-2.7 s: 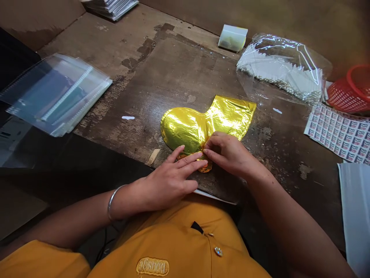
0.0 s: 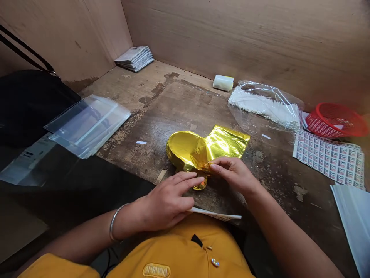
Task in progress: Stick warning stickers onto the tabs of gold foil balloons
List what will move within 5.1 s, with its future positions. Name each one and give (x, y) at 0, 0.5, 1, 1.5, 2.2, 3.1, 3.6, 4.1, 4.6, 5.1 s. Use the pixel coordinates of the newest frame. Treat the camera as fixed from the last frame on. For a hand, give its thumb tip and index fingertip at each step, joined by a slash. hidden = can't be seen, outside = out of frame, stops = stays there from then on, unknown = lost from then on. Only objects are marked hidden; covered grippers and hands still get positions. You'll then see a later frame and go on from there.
gold foil balloon: (206, 148) (207, 149) (204, 148) (217, 134) (236, 112) stops
small sheet of warning stickers: (212, 215) (215, 210) (215, 204) (217, 205) (216, 202) (210, 202) (214, 203) (216, 198) (216, 201) (216, 201)
left hand: (191, 206)/(185, 208) (201, 197)/(199, 195) (200, 192)/(200, 192) (198, 191)/(199, 191) (208, 195)/(200, 188) (210, 199)/(214, 196) (212, 200)/(215, 203) (212, 204)/(218, 208) (213, 208)/(217, 214) (214, 210)/(217, 216)
right hand: (209, 166)/(211, 173) (211, 164)/(214, 172) (224, 158)/(218, 155) unknown

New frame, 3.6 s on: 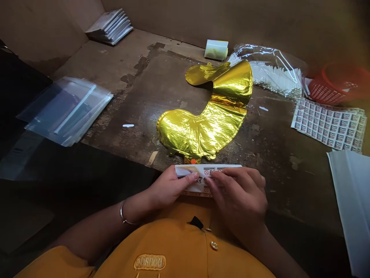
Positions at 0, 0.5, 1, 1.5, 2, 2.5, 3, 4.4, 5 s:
small sheet of warning stickers: (205, 178) (207, 172) (207, 175) (207, 176) (208, 176) (209, 177) (208, 179) (211, 178) (210, 186)
left hand: (203, 175)/(207, 177) (203, 178)/(210, 182) (204, 182)/(209, 188) (205, 184)/(209, 189) (206, 181)/(210, 188) (207, 184)/(208, 190) (208, 179)/(211, 185) (198, 178)/(210, 180) (206, 185)/(208, 184)
right hand: (214, 178)/(214, 175) (212, 179)/(210, 178) (213, 180)/(211, 183) (213, 182)/(211, 184) (217, 179)/(214, 182) (215, 183)/(214, 185) (219, 178)/(216, 181) (219, 181)/(216, 180) (213, 180)/(212, 177)

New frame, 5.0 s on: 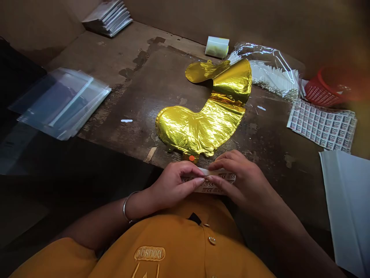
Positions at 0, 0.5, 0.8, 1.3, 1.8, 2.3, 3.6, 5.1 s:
small sheet of warning stickers: (208, 181) (207, 181) (202, 179) (199, 181) (200, 181) (199, 181) (200, 181) (205, 183)
left hand: (204, 180)/(206, 179) (202, 179)/(205, 177) (191, 174)/(198, 156) (189, 183)/(196, 167) (185, 174)/(185, 178) (184, 174)/(185, 179) (185, 173)/(184, 176) (188, 181)/(182, 181)
right hand: (211, 176)/(211, 173) (210, 175)/(208, 178) (220, 164)/(219, 168) (198, 145)/(198, 149) (198, 144)/(199, 148) (196, 145)/(197, 149) (193, 149)/(199, 150) (201, 142)/(204, 146)

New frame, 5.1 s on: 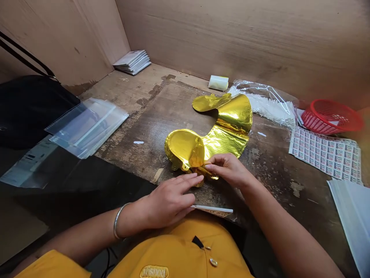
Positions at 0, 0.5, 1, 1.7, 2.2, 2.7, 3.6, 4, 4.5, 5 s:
gold foil balloon: (205, 148) (209, 147) (207, 144) (240, 106) (237, 112) stops
small sheet of warning stickers: (209, 209) (209, 208) (207, 202) (209, 201) (214, 201) (200, 217) (197, 224) (196, 226) (198, 227) (201, 224)
left hand: (193, 206)/(187, 205) (197, 198)/(195, 196) (196, 191)/(192, 190) (196, 193)/(192, 192) (208, 198)/(208, 174) (211, 219)/(202, 215) (213, 215)/(208, 220) (212, 215)/(204, 222) (216, 217)/(208, 221) (214, 217)/(211, 219)
right hand: (205, 167)/(208, 170) (224, 144)/(224, 155) (218, 159)/(209, 153) (266, 123)/(259, 121) (230, 200)/(229, 199) (219, 210)/(219, 208) (215, 212)/(215, 210) (215, 212)/(215, 217) (220, 216)/(218, 215) (224, 210)/(221, 214)

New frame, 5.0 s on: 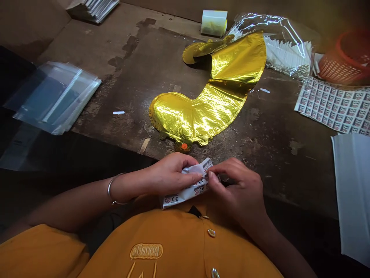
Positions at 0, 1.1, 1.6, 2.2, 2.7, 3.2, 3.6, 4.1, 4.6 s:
small sheet of warning stickers: (188, 186) (187, 188) (190, 185) (191, 186) (184, 182) (183, 183) (176, 168) (187, 168) (190, 168)
left hand: (202, 178)/(199, 181) (206, 175)/(199, 180) (198, 172)/(207, 173) (205, 173)/(207, 177) (196, 172)/(199, 176) (196, 170)/(198, 175) (183, 161)/(188, 137) (178, 161)/(176, 165) (178, 163)/(178, 166)
right hand: (212, 171)/(209, 176) (210, 170)/(206, 172) (216, 166)/(213, 169) (215, 167)/(211, 159) (203, 162)/(204, 165) (198, 164)/(199, 166) (213, 140)/(212, 143) (193, 130)/(193, 135) (189, 132)/(189, 136)

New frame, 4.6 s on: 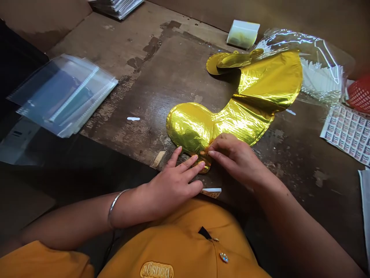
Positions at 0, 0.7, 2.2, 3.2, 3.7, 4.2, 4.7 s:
gold foil balloon: (217, 125) (217, 125) (217, 125) (217, 125) (217, 126) (215, 127) (267, 72)
left hand: (196, 185)/(194, 186) (195, 184)/(194, 186) (197, 182)/(195, 184) (189, 185)/(188, 188) (194, 182)/(190, 185) (204, 179)/(198, 179) (201, 178)/(201, 180)
right hand: (211, 151)/(210, 156) (209, 152)/(209, 158) (206, 152)/(210, 159) (211, 171)/(199, 165) (218, 143)/(227, 157) (223, 158)/(214, 145) (303, 37)/(296, 49)

